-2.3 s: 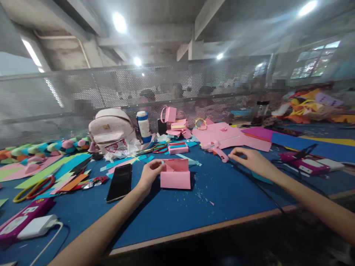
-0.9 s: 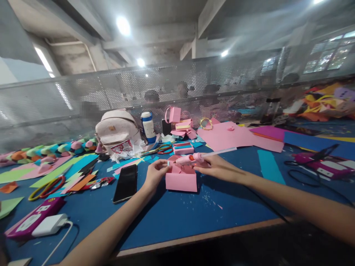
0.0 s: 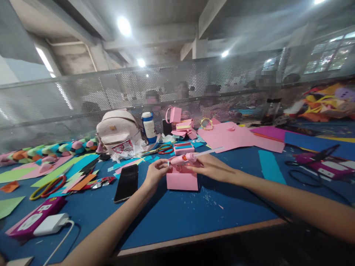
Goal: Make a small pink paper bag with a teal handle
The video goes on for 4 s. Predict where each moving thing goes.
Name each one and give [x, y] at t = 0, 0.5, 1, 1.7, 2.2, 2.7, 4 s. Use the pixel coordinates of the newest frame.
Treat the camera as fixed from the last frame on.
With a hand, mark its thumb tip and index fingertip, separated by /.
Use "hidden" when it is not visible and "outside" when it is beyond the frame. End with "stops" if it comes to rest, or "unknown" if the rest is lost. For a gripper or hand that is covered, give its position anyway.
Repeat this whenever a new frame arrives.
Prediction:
pink hot glue gun: [186, 159] [186, 158] [197, 150] [187, 142] [184, 154] [184, 152] [185, 151]
light teal paper handle strip: [169, 163] [168, 163] [166, 156] [157, 163] [163, 166] stops
left hand: [174, 167]/[169, 163] [174, 167]/[169, 163] [166, 158]/[164, 159] [153, 150]/[148, 151] [162, 155]/[158, 155] [164, 157]/[164, 157] [163, 156]/[163, 158]
right hand: [187, 167]/[189, 168] [188, 167]/[187, 167] [199, 157]/[200, 163] [187, 151]/[188, 156] [183, 161]/[182, 160] [183, 162]/[181, 161] [185, 160]/[186, 162]

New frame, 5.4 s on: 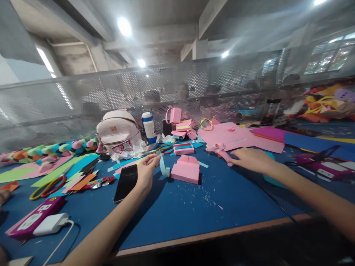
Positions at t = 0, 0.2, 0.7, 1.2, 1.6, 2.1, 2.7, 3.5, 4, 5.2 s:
pink paper bag: [186, 169] [186, 169] [185, 169] [184, 180] [169, 177] [170, 172] [175, 170] stops
light teal paper handle strip: [163, 166] [164, 167] [162, 166] [163, 165] [158, 154] [160, 154] [163, 154] [164, 154] [164, 155] [194, 169]
left hand: [161, 156]/[157, 156] [161, 156]/[158, 155] [159, 155]/[156, 154] [159, 155]/[156, 155] [160, 155]/[157, 155] [163, 156]/[159, 157] [162, 155]/[163, 154] [162, 154]/[165, 157] stops
right hand: [224, 159]/[232, 163] [214, 169]/[213, 167] [189, 154]/[188, 157] [185, 156]/[186, 158] [177, 158]/[179, 160] [180, 154]/[182, 156] [184, 151]/[185, 152] [183, 152]/[184, 153] stops

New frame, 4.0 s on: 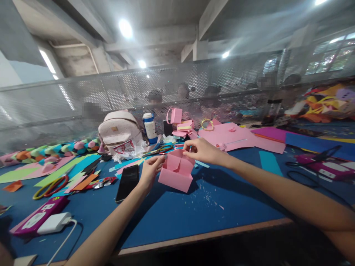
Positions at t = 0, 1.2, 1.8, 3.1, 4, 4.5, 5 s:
light teal paper handle strip: [165, 156] [195, 170] [196, 171] [200, 172] [196, 173] [197, 171] [198, 167]
left hand: [165, 156]/[166, 158] [167, 158]/[167, 159] [169, 158]/[168, 158] [168, 158]/[170, 160] [161, 153]/[166, 168] [166, 156]/[166, 169] [169, 158]/[173, 164]

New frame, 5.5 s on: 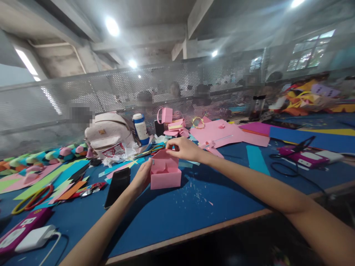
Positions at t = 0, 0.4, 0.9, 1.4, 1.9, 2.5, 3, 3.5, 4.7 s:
left hand: [154, 156]/[164, 159] [151, 155]/[153, 153] [154, 158]/[154, 158] [156, 159]/[155, 159] [155, 158]/[156, 158] [153, 156]/[157, 161] [153, 157]/[157, 159] [155, 158]/[158, 162] [157, 159]/[159, 163]

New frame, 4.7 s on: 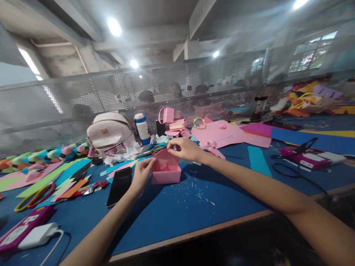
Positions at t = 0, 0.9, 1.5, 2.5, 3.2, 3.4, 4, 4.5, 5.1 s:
pink paper bag: [166, 168] [163, 173] [166, 175] [170, 183] [174, 178] [175, 175] [171, 171] stops
pink hot glue gun: [212, 148] [212, 148] [212, 148] [212, 148] [212, 148] [212, 148] [210, 147] [210, 149] [184, 149]
light teal paper handle strip: hidden [185, 169] [180, 164] [180, 162] [176, 156] [175, 154] [166, 152] [166, 154] [167, 154]
left hand: [159, 159]/[161, 163] [158, 161]/[158, 158] [161, 161]/[162, 162] [177, 166]/[180, 162] [176, 158]/[173, 159] [174, 157]/[173, 156] [168, 155]/[165, 156] [167, 156]/[164, 155] [167, 158]/[165, 160]
right hand: [170, 151]/[169, 151] [192, 163]/[180, 165] [183, 167]/[183, 167] [182, 167]/[177, 169] [179, 161]/[178, 160] [179, 158]/[178, 158] [212, 155]/[222, 158] [209, 155]/[209, 156] [188, 156]/[183, 154]

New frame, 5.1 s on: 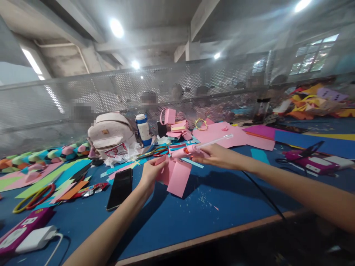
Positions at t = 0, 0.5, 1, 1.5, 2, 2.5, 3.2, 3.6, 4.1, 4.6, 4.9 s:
pink hot glue gun: [187, 151] [187, 150] [188, 147] [186, 146] [186, 146] [186, 145] [187, 145] [188, 144] [191, 138] [191, 141] [190, 141]
right hand: [191, 159]/[186, 157] [191, 158]/[190, 158] [191, 155]/[193, 156] [191, 154]/[185, 151] [190, 153]/[181, 151] [191, 153]/[182, 150] [193, 152]/[185, 150] [193, 153]/[183, 151] [194, 147]/[192, 148] [193, 147]/[193, 153] [193, 148]/[194, 154]

